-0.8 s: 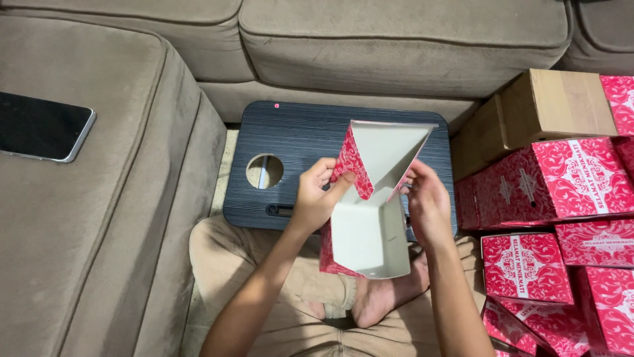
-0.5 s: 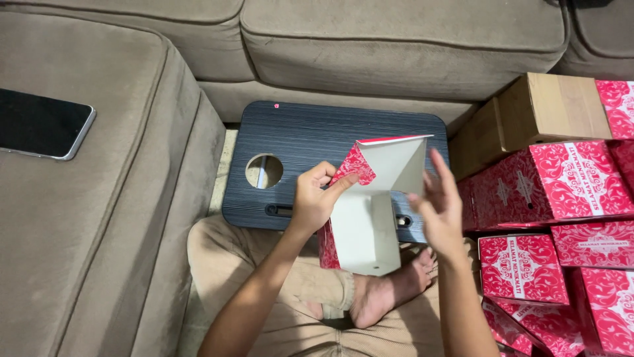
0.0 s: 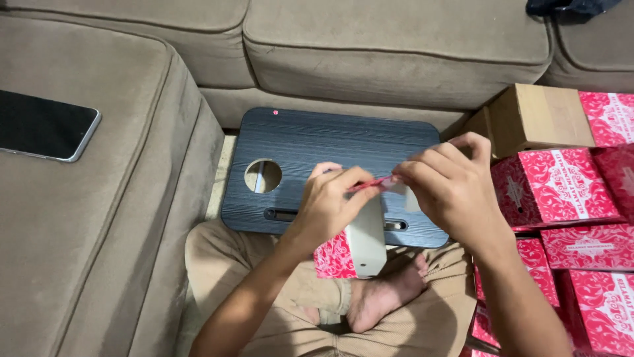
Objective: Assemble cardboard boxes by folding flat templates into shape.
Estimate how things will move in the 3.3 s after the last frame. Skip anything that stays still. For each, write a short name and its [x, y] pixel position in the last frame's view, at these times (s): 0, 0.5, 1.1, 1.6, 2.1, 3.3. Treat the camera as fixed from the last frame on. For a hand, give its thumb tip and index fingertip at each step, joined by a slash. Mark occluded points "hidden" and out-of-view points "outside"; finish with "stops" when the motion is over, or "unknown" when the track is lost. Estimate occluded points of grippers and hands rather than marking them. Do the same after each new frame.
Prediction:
red and white patterned cardboard box: [357, 222] [365, 194] [358, 179] [360, 186] stops
left hand: [380, 193]/[375, 179] [352, 151]/[359, 145] [336, 164]/[333, 132] [328, 168]/[332, 136] [338, 178]/[334, 146] [342, 224]/[340, 178]
right hand: [397, 168]/[398, 172] [414, 167]/[418, 137] [404, 171]/[408, 146] [398, 181]/[398, 158] [396, 185]/[397, 158] [386, 220]/[382, 187]

